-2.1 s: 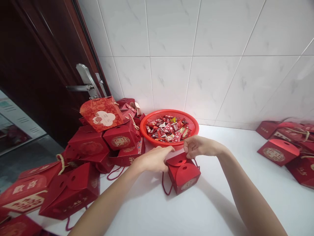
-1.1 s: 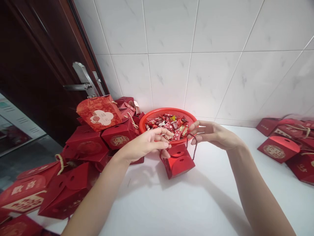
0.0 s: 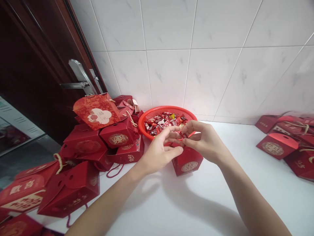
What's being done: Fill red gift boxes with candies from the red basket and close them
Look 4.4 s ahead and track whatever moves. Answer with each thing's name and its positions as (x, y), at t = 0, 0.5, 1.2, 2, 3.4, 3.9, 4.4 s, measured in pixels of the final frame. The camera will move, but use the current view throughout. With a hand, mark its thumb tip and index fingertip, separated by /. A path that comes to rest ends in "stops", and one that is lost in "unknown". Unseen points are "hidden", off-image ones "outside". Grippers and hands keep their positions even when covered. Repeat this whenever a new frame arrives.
red gift box with cord handles: (187, 162) (189, 166) (189, 166) (201, 162) hidden hidden hidden
left hand: (185, 149)/(183, 131) (184, 160)/(186, 154) (184, 161)/(183, 162) (186, 145)/(184, 137) (168, 135)/(172, 135) (89, 105)/(74, 95) (102, 111)/(93, 103)
right hand: (186, 142)/(184, 136) (186, 151)/(182, 144) (190, 148)/(186, 147) (200, 135)/(201, 133) unknown

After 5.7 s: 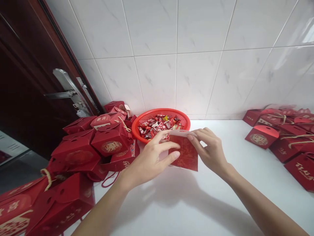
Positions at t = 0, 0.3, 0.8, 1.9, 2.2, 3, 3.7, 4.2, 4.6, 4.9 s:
orange-red gift box with flower label: (184, 151) (183, 157) (183, 157) (178, 161) (180, 167) stops
left hand: (178, 153)/(181, 151) (186, 166)/(186, 144) (168, 153)/(184, 143) (173, 170)/(172, 142) (174, 183)/(173, 143) (172, 183)/(168, 147) (165, 147)/(166, 140) (172, 140)/(169, 135) (169, 141)/(170, 133) (164, 126)/(167, 127)
right hand: (189, 135)/(190, 144) (185, 140)/(182, 146) (186, 136)/(192, 150) (193, 159)/(177, 142) (195, 161)/(179, 140) (184, 177)/(176, 144) (191, 131)/(186, 134) (173, 132)/(169, 121) (176, 135)/(169, 125) (172, 117)/(174, 120)

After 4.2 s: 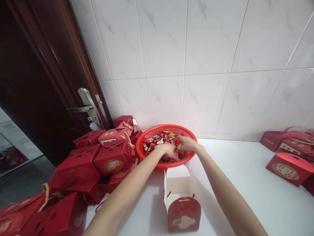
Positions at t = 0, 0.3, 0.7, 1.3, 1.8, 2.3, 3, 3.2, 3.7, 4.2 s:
handful of wrapped candies: hidden hidden (178, 139) (183, 133) (184, 133) (181, 136) stops
left hand: (177, 162)/(175, 155) (175, 162)/(176, 152) (170, 144)/(173, 146) (169, 142)/(173, 144) (169, 141)/(174, 137) (170, 135)/(173, 131) (167, 138)/(171, 131) (164, 136)/(168, 129) (173, 155)/(174, 149) (178, 163)/(174, 153)
right hand: (179, 152)/(175, 139) (182, 156)/(175, 143) (179, 135)/(181, 138) (182, 128)/(181, 130) (183, 128)/(184, 130) (180, 130)/(182, 125) (177, 137)/(180, 139) stops

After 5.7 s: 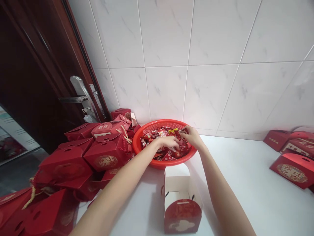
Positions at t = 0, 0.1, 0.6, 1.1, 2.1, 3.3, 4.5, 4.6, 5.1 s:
handful of wrapped candies: (183, 132) (183, 134) (181, 131) (185, 128) (187, 127) stops
left hand: (179, 150)/(178, 149) (177, 147)/(176, 145) (176, 138)/(177, 139) unknown
right hand: (180, 133)/(182, 133) (180, 132)/(182, 133) (178, 129)/(179, 132) (181, 127)/(184, 128) (185, 126)/(185, 126) (184, 125)/(184, 126) (182, 126)/(184, 125) (182, 127)/(184, 125) (181, 130)/(185, 126)

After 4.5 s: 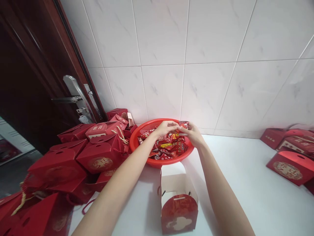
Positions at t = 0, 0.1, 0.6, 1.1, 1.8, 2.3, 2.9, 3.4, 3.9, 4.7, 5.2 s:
handful of wrapped candies: (184, 127) (184, 127) (184, 127) (182, 127) (184, 126) (183, 125) (186, 124) (185, 128) (185, 127) (191, 128) (190, 162)
left hand: (181, 126)/(179, 128) (177, 124)/(175, 127) (167, 133)/(163, 133) (175, 126)/(177, 121) (165, 142)/(169, 139) (175, 123)/(174, 121) (175, 125)/(174, 119) (174, 134)/(165, 122) (173, 135)/(166, 132) (172, 146)/(174, 130) (164, 192)/(161, 194)
right hand: (178, 126)/(181, 124) (178, 127)/(181, 124) (178, 129)/(182, 126) (179, 127)/(180, 124) (179, 126)/(181, 124) (179, 126)/(180, 124) (183, 128)/(182, 122) (182, 133)/(181, 131) (182, 133)/(187, 132) (189, 134)/(196, 135) (193, 171)/(177, 160)

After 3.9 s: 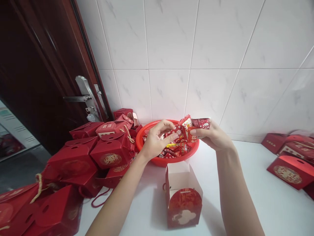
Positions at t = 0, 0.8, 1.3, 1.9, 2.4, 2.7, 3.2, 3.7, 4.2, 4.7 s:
orange-red gift box with flower label: (184, 197) (184, 197) (182, 199) (180, 197) (178, 202) (176, 205) (177, 205) (173, 198) (174, 204) (171, 197)
handful of wrapped candies: (192, 128) (198, 129) (197, 160) (188, 171) (176, 182) (176, 185) (179, 184) (176, 184) stops
left hand: (180, 135)/(173, 132) (179, 145)/(180, 131) (170, 187)/(168, 189) (166, 189)/(168, 188) unknown
right hand: (189, 133)/(194, 133) (197, 134)/(203, 136) (200, 168)/(185, 157) (191, 181)/(177, 173) (179, 195)/(169, 184) (180, 202)/(172, 186) (183, 185)/(177, 186) (174, 189)/(170, 182) (169, 195)/(170, 182) (176, 190)/(168, 188)

